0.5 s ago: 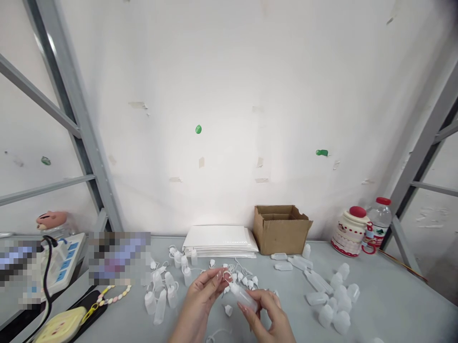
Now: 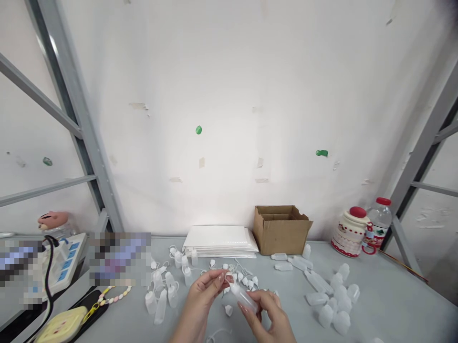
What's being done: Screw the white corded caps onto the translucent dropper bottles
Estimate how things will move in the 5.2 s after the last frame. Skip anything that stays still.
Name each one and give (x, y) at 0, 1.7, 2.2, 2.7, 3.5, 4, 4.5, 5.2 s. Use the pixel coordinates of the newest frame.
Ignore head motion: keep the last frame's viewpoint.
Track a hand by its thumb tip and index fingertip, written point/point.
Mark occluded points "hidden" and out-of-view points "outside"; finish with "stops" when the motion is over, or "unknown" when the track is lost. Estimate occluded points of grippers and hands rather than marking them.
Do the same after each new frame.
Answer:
translucent dropper bottle with white corded cap: (243, 296) hidden hidden (137, 322) stops
translucent dropper bottle: (283, 266) (283, 266) (283, 266) (281, 265) (270, 280) (264, 271) (260, 272) (242, 297)

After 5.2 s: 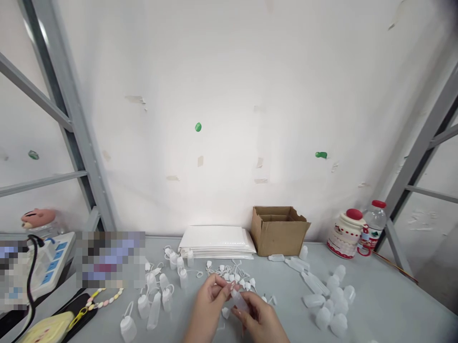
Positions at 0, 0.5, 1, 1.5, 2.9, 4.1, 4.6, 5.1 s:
white plastic cord with ring: (230, 285) (236, 282) (245, 280) (246, 282) (239, 304) (238, 309) (247, 289) (240, 275)
left hand: (236, 282)/(228, 290) (236, 283)/(243, 278) (238, 290)/(244, 283) (237, 294)/(246, 278) (236, 290)/(247, 284) (233, 290)/(245, 288) (234, 285)/(247, 288) (229, 275)/(243, 279)
right hand: (233, 308)/(232, 302) (236, 302)/(233, 294) (235, 305)/(232, 294) (241, 302)/(237, 289) (243, 307)/(238, 291) (241, 307)/(233, 313) (237, 311)/(233, 305) (252, 309)/(232, 316)

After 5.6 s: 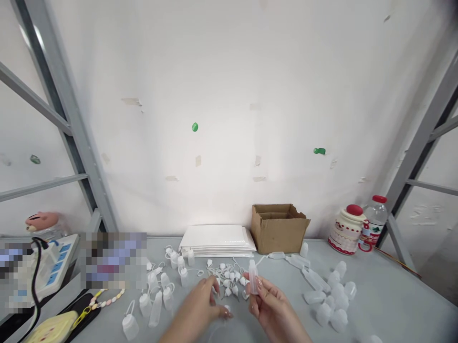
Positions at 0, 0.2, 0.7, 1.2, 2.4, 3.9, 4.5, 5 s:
translucent dropper bottle: (253, 278) (248, 284) (242, 291) (241, 297) (244, 298) (238, 295) (239, 291) (248, 281)
white cap: (227, 310) (227, 305) (229, 280) (232, 284) (233, 286) (230, 283) (231, 279) (239, 271)
white plastic cord with ring: (260, 259) (254, 264) (242, 265) (234, 276) hidden hidden hidden (234, 263)
left hand: (228, 314)/(221, 295) (230, 317)/(231, 306) (235, 280)/(231, 279) (232, 280)/(232, 271) (236, 286)/(235, 275) (231, 278)/(227, 270) (225, 269)/(228, 265) (213, 264)/(220, 258)
right hand: (258, 282)/(248, 277) (254, 290)/(242, 283) (241, 295)/(238, 296) (238, 304)/(238, 299) (249, 283)/(243, 304) (240, 297)/(242, 305) (245, 289)/(238, 298) (251, 287)/(245, 281)

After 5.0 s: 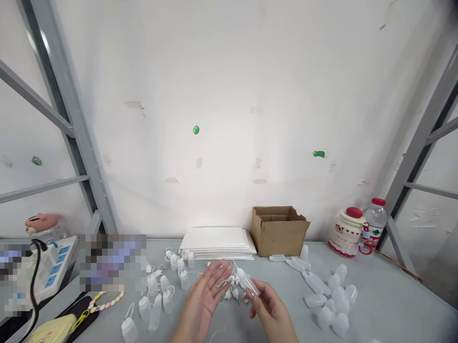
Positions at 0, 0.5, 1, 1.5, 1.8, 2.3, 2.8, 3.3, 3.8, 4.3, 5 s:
translucent dropper bottle: (248, 284) (249, 282) (238, 300) (238, 302) (237, 303) (241, 293) (239, 296) (239, 297) (239, 295) (241, 293) (240, 300)
white cap: (240, 273) (242, 271) (228, 292) (228, 294) (227, 295) (232, 284) (230, 287) (230, 287) (230, 286) (233, 282) (233, 289)
white plastic cord with ring: (235, 266) (237, 264) (224, 282) (224, 284) (225, 284) (230, 276) (227, 278) (227, 279) (227, 278) (230, 274) (231, 278)
left hand: (213, 267)/(220, 260) (219, 275)/(222, 266) (221, 278)/(222, 266) (222, 278)/(222, 267) (223, 278)/(222, 265) (221, 272)/(226, 271) (224, 273)/(228, 278) (227, 272)/(232, 279) (225, 273)/(230, 277) (222, 270)/(229, 273) (227, 275)/(230, 276)
right hand: (251, 290)/(245, 284) (252, 291)/(248, 282) (238, 313)/(236, 298) (239, 311)/(237, 299) (237, 312)/(236, 301) (243, 305)/(240, 292) (241, 307)/(239, 292) (241, 307)/(239, 294) (242, 305)/(238, 294) (246, 299)/(237, 297) (238, 309)/(238, 298)

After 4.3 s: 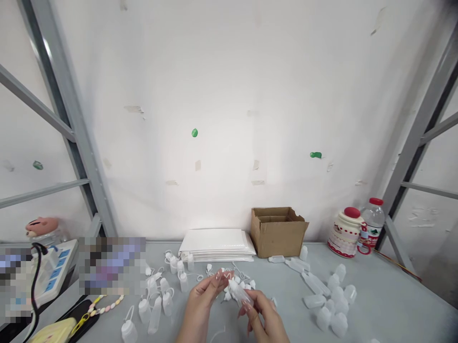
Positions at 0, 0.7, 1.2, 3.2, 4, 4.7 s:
translucent dropper bottle: (240, 294) (240, 301) (257, 280) (183, 299) stops
white cap: (233, 284) (233, 290) (256, 273) (182, 293) stops
white plastic cord with ring: (230, 275) (231, 280) (255, 268) (180, 288) stops
translucent dropper bottle: (311, 283) (311, 283) (311, 283) (311, 283) (312, 279) (301, 273)
left hand: (221, 271)/(228, 274) (226, 277)/(229, 277) (219, 274)/(221, 264) (224, 289)/(232, 290) (223, 277)/(220, 268) (223, 272)/(220, 268)
right hand: (246, 300)/(237, 298) (238, 310)/(238, 300) (253, 285)/(253, 284) (199, 287)/(198, 274) (313, 277)/(308, 277) (318, 275)/(310, 277)

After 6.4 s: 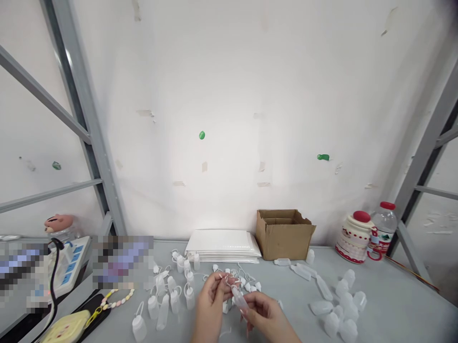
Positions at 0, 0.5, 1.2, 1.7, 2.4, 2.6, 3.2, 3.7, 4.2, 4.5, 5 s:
white plastic cord with ring: (231, 280) (235, 282) (241, 280) (247, 290) (229, 289) (250, 288) (235, 290) (232, 291) (250, 287) stops
left hand: (229, 276)/(230, 278) (233, 280)/(235, 269) (237, 282)/(239, 274) (235, 289)/(244, 288) (239, 292)/(246, 288) (236, 292)/(246, 287) (238, 292)/(247, 292) (238, 293)/(247, 290) (238, 292)/(251, 281) (240, 290)/(252, 279) (239, 291)/(251, 284)
right hand: (240, 307)/(238, 308) (242, 303)/(240, 302) (242, 302)/(246, 300) (242, 306)/(246, 306) (240, 306)/(247, 309) (240, 305)/(245, 308) (239, 307)/(246, 311) (237, 309)/(248, 313) (240, 306)/(247, 312) (241, 302)/(245, 306) (241, 305)/(244, 311)

